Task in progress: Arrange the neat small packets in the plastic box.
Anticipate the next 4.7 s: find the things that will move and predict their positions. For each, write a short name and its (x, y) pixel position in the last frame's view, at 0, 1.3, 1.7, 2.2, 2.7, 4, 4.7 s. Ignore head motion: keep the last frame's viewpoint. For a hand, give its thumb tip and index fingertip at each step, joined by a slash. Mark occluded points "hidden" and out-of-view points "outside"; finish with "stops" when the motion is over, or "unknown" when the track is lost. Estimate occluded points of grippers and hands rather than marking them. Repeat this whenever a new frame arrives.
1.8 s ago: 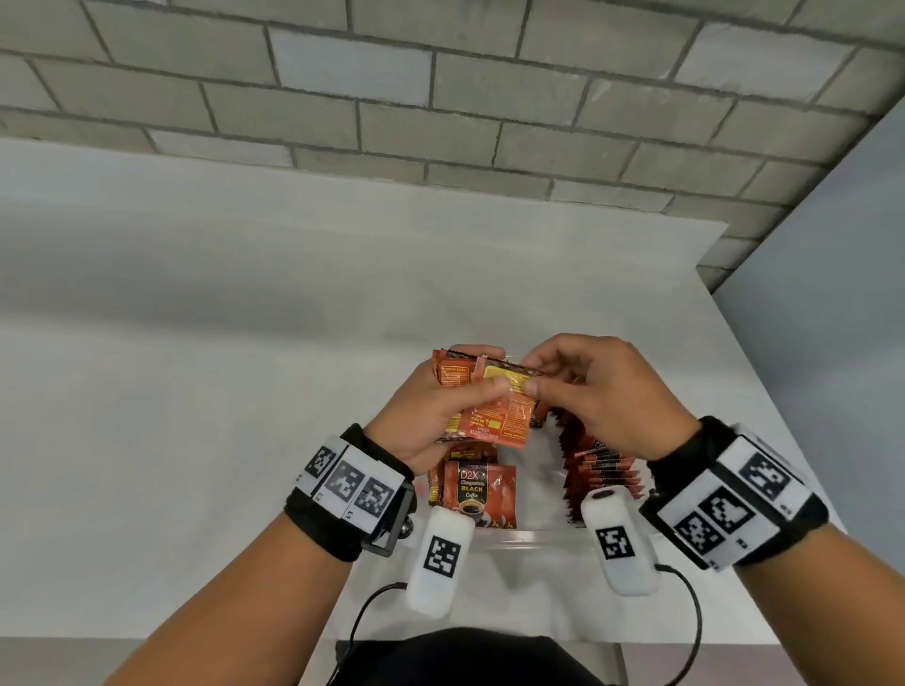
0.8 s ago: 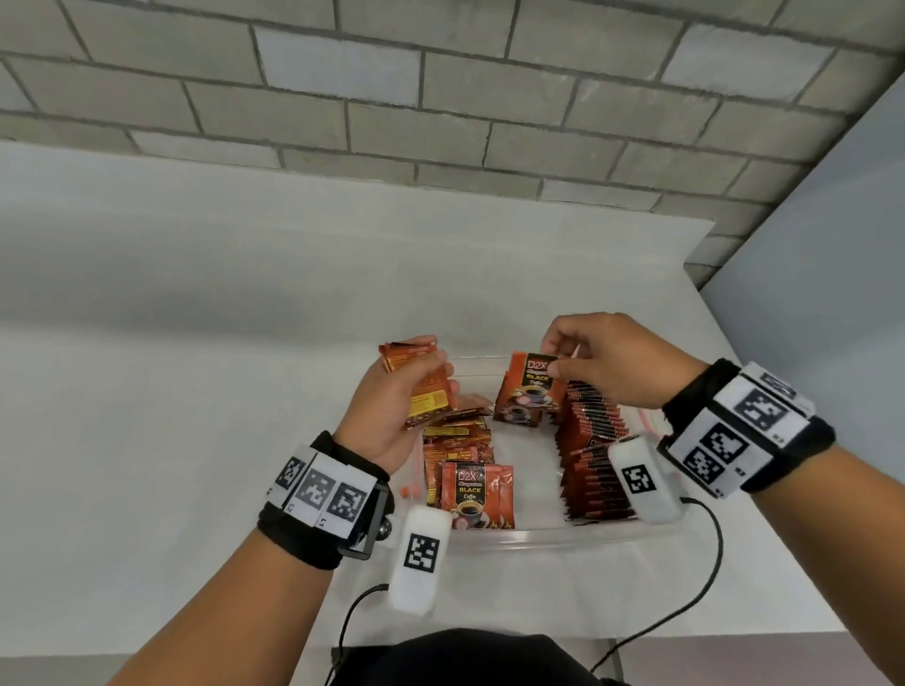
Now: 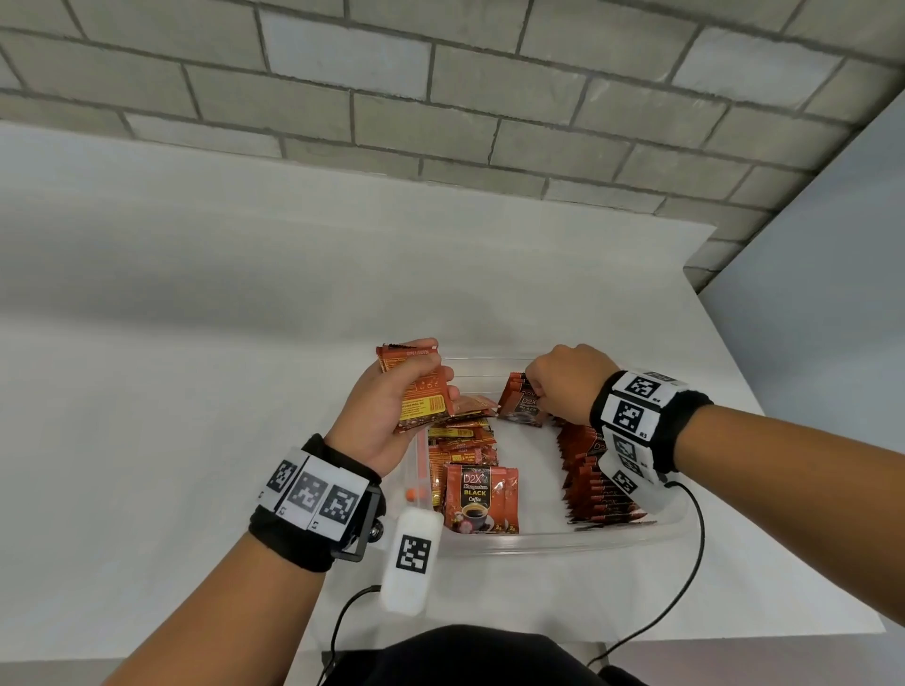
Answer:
small stack of orange coffee packets: (416, 385) (453, 394) (442, 395) (447, 406) (465, 415) (446, 396) (448, 394)
orange coffee packet: (522, 399) (543, 416) hidden hidden hidden hidden hidden
orange coffee packet: hidden (494, 409) (497, 394) (499, 405) (523, 390) (521, 407) (522, 406)
left hand: (437, 353)/(443, 340) (501, 397)/(500, 361) (482, 375)/(488, 356) (489, 401)/(484, 354) (507, 410)/(498, 366) (464, 364)/(465, 350) (462, 361)/(465, 349)
right hand: (546, 388)/(547, 391) (509, 385)/(501, 366) (522, 418)/(525, 409) (518, 422)/(517, 392) (549, 384)/(541, 365) (538, 398)/(530, 397) (535, 393)/(525, 382)

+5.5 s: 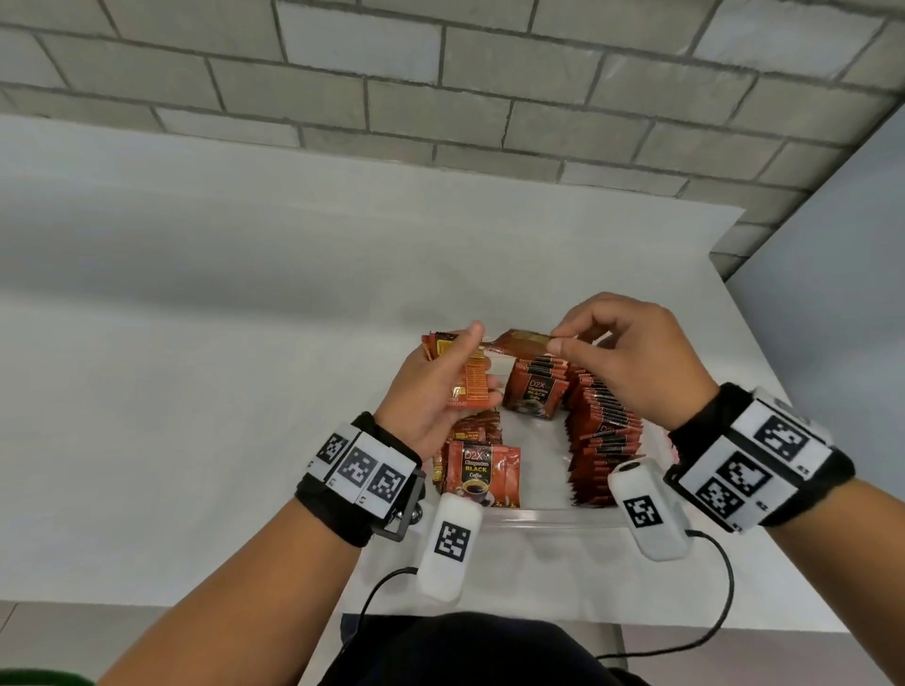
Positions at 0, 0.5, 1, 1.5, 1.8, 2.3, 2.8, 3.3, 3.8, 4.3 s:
small stack of orange coffee packets: (460, 369) (470, 373) (470, 375) (439, 365) (436, 366) (439, 365) (439, 368) (449, 348) (446, 350) (440, 341)
orange coffee packet: (522, 344) (525, 387) (520, 395) (532, 392) (525, 390) (528, 391) (529, 391) (531, 399) (531, 399) hidden
orange coffee packet: hidden hidden hidden hidden hidden hidden hidden (487, 365) (494, 351) (539, 375)
left hand: (488, 328)/(497, 341) (508, 379)/(507, 346) (506, 391)/(503, 347) (464, 344)/(463, 336) (459, 342)/(462, 337) (460, 342)/(463, 338) (443, 344)/(456, 349) (493, 342)/(492, 339) (488, 350)/(495, 337) (471, 315)/(474, 319)
right hand: (546, 343)/(554, 344) (534, 359)/(519, 332) (527, 377)/(528, 369) (558, 392)/(556, 386) (549, 399)/(545, 394) (554, 393)/(550, 383) (537, 371)/(552, 371) (499, 353)/(497, 335) (509, 393)/(509, 377) (554, 363)/(548, 353)

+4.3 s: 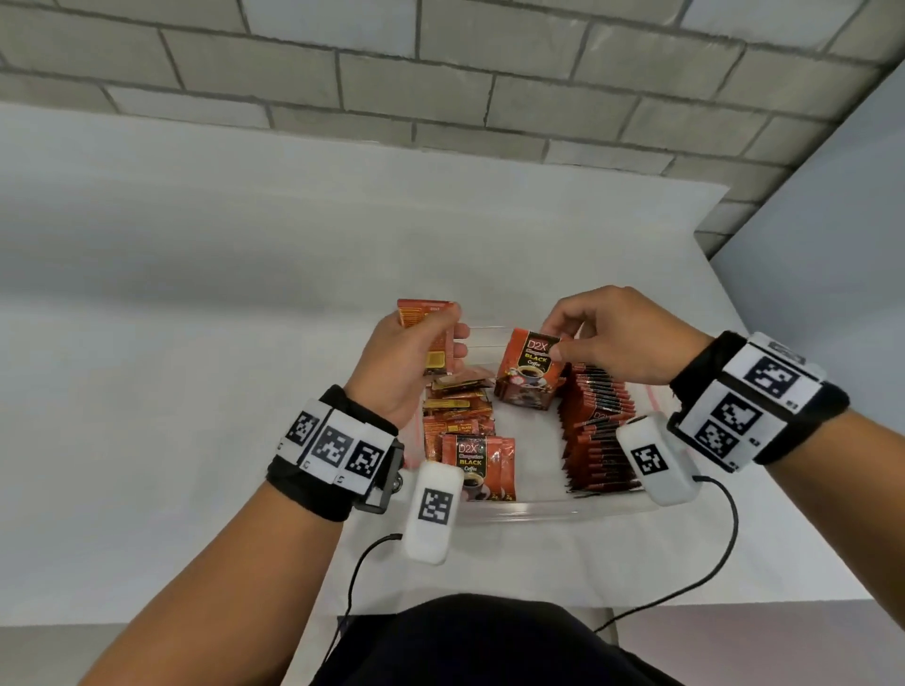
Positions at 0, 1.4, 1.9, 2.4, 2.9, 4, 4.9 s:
orange coffee packet: (532, 365) (527, 386) (535, 393) (535, 393) (535, 393) hidden hidden
orange coffee packet: hidden hidden (479, 350) (538, 354) (552, 342) (532, 384) hidden
left hand: (460, 306)/(463, 310) (447, 313)/(455, 314) (489, 340)/(493, 324) (521, 329)/(530, 345) (549, 322)/(541, 331) (523, 309)/(509, 348) (525, 324)/(507, 351)
right hand: (547, 353)/(540, 343) (542, 391)/(555, 378) (531, 328)/(530, 320) (556, 365)/(557, 356) (569, 356)/(572, 347) (553, 387)/(550, 383) (542, 434)/(553, 439)

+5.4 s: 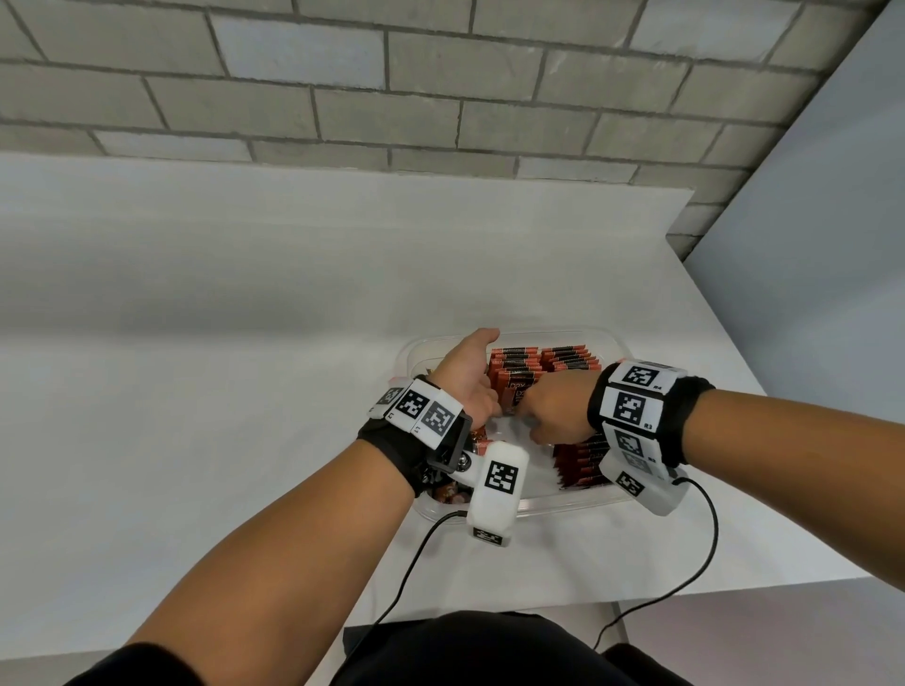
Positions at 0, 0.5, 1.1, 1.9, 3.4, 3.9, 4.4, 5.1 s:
thick bunch of orange coffee packets: (470, 464) (470, 464) (470, 464) (470, 464) (458, 473) (462, 474) (464, 480) (501, 408)
left hand: (506, 334)/(489, 367) (504, 341)/(493, 374) (505, 337)/(504, 373) (399, 372)/(396, 358) (406, 374)/(399, 374) (404, 373)/(398, 379) (404, 373)/(397, 380) (388, 297)/(382, 295)
right hand: (528, 431)/(548, 431) (526, 429)/(526, 423) (525, 418)/(522, 411) (472, 452)/(468, 429) (461, 478)/(437, 429) (463, 480)/(444, 441) (468, 494)/(444, 454) (500, 407)/(476, 390)

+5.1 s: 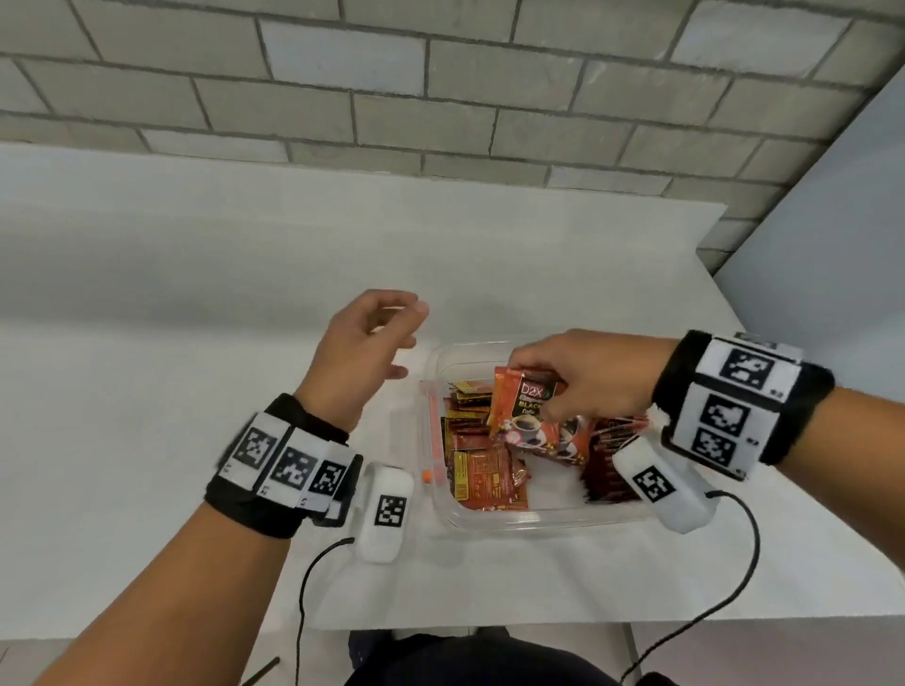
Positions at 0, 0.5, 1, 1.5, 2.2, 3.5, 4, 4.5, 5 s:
thick bunch of orange coffee packets: (539, 416) (593, 351) (574, 328) (586, 309) (598, 311) (613, 321) (625, 330) (655, 330) (657, 328)
left hand: (428, 299)/(419, 297) (559, 379)/(600, 378) (544, 366)/(561, 321) (556, 352)/(565, 327) (540, 339)/(551, 320) (546, 323)/(558, 316) (562, 341)/(576, 331) (552, 334)/(565, 339) (603, 314)/(599, 320)
right hand: (533, 415)/(509, 396) (553, 369)/(524, 326) (581, 340)/(573, 288) (579, 342)/(592, 327) (610, 337)/(605, 317) (618, 346)/(607, 322) (618, 347)/(607, 323) (634, 354)/(625, 337) (607, 347)/(582, 318)

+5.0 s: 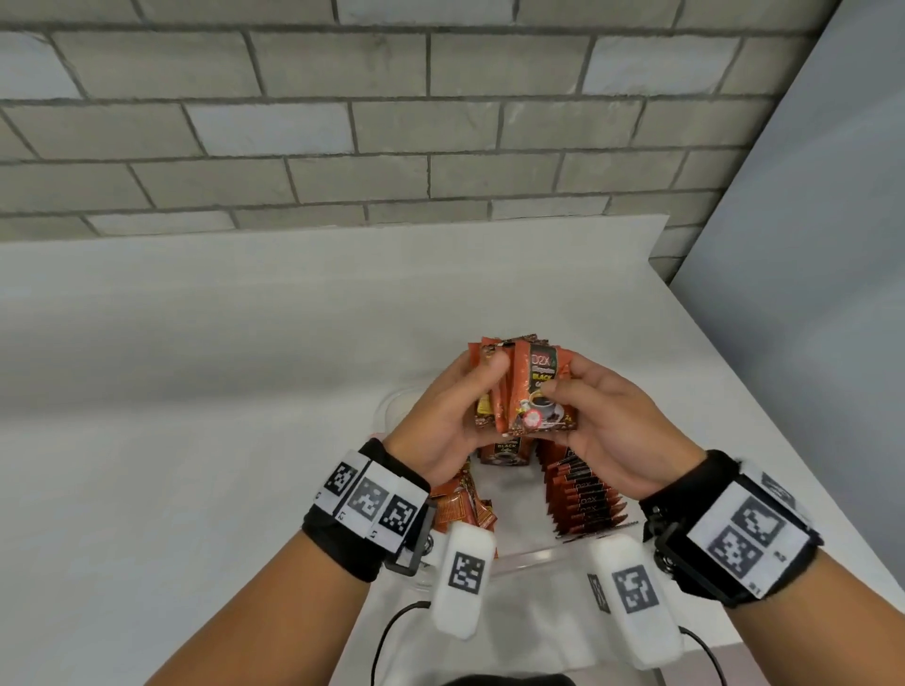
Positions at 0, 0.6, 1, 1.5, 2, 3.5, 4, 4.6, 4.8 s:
thick bunch of orange coffee packets: (525, 386) (500, 403) (498, 394) (492, 390) (435, 374) (403, 382) (416, 389) (390, 394) (386, 399)
orange coffee packet: hidden hidden hidden hidden (501, 398) (503, 444) (496, 449) hidden hidden
orange coffee packet: hidden hidden hidden hidden hidden hidden (447, 395) (507, 447) (510, 445)
left hand: (520, 356)/(532, 356) (524, 395)/(537, 393) (493, 347)/(539, 357) (500, 371)/(528, 370) (465, 359)/(466, 339) (414, 362)/(428, 357) (453, 390)/(463, 362) (407, 372)/(418, 369) (401, 375)/(414, 370)
right hand: (537, 384)/(512, 357) (481, 464)/(468, 326) (474, 456)/(477, 316) (470, 452)/(475, 322) (519, 378)/(512, 371) (503, 434)/(505, 426) (461, 372)/(462, 354) (521, 439)/(521, 431) (523, 447)/(529, 445)

